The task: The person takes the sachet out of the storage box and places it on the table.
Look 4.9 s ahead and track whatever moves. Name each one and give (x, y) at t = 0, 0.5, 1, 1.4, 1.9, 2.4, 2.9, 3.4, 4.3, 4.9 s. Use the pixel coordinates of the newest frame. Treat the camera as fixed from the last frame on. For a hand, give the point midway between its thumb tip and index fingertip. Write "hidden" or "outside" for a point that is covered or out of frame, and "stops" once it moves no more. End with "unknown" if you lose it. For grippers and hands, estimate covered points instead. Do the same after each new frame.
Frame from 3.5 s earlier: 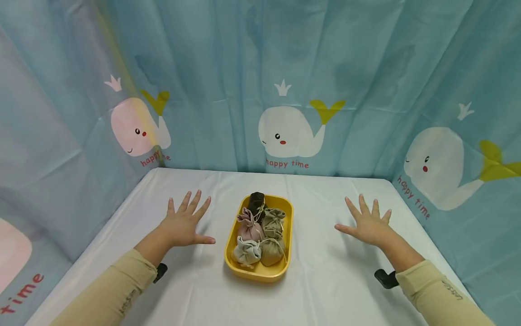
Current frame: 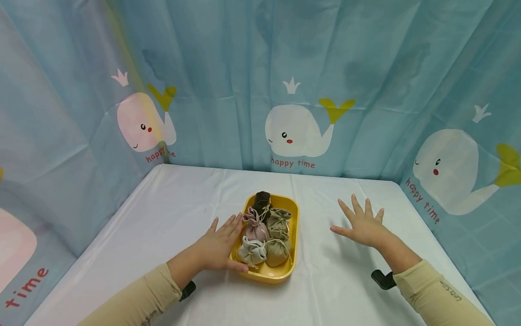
khaki drawstring sachet: (277, 252) (277, 252) (277, 252) (277, 252) (277, 252) (277, 252) (277, 252) (277, 252) (278, 250) (279, 241)

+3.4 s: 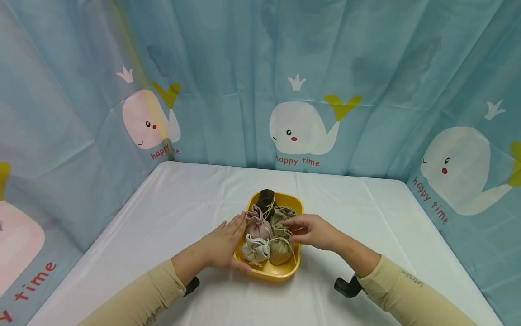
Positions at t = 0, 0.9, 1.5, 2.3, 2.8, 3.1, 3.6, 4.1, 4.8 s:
khaki drawstring sachet: (281, 250) (281, 249) (283, 239) (289, 229) (302, 220) (314, 211) (328, 209) (329, 219) (328, 218)
right hand: (280, 234) (283, 237) (287, 227) (295, 216) (308, 207) (320, 200) (334, 198) (335, 208) (331, 206)

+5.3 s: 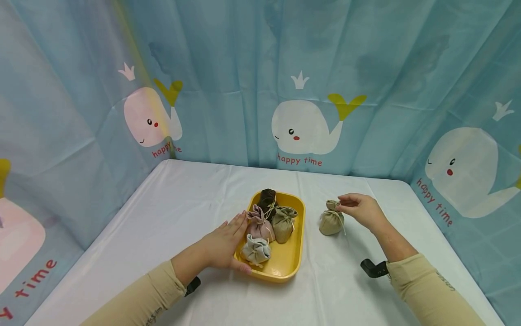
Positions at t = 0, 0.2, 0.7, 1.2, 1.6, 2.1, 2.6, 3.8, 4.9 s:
pale grey drawstring sachet: (256, 250) (256, 250) (256, 250) (256, 250) (256, 250) (256, 250) (256, 250) (254, 261) (258, 256)
right hand: (334, 204) (334, 203) (325, 197) (300, 207) (278, 226) (260, 245) (252, 254) (250, 269) (256, 251)

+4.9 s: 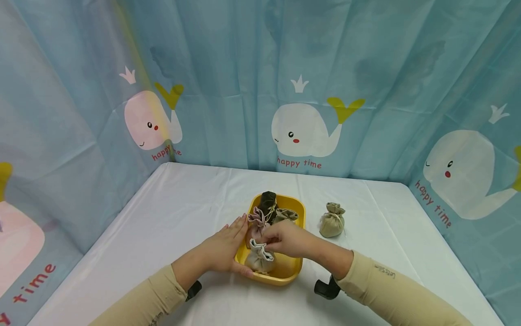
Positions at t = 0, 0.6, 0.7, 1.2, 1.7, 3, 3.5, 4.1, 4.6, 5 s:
pale grey drawstring sachet: (260, 258) (269, 248) (270, 247) (278, 236) (288, 228) (334, 205) (351, 202) (363, 206) (361, 210) (356, 216)
right hand: (258, 253) (267, 240) (268, 237) (278, 226) (288, 217) (339, 190) (358, 188) (369, 191) (364, 197) (359, 203)

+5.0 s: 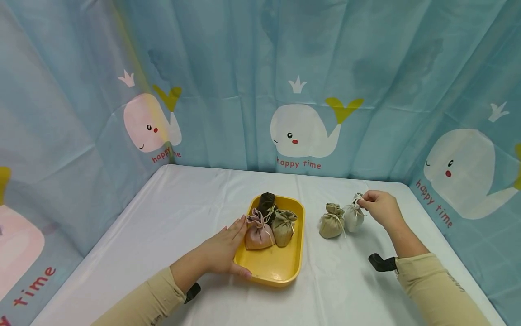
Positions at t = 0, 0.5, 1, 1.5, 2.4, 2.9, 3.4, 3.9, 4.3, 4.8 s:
right hand: (358, 203) (351, 208) (351, 209) (356, 203) (338, 196) (311, 200) (280, 211) (266, 218) (261, 222) (257, 224)

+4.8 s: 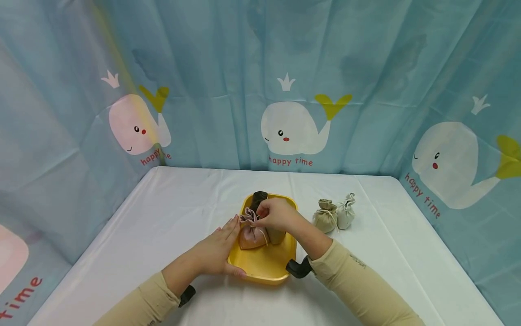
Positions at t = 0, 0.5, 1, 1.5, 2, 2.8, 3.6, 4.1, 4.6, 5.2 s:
pink drawstring sachet: (252, 234) (252, 234) (252, 233) (253, 233) (253, 231) (256, 228) (269, 222) (277, 214) (294, 208) (313, 205)
right hand: (250, 224) (246, 227) (247, 226) (249, 224) (251, 219) (256, 215) (268, 204) (280, 194) (297, 189) (319, 186)

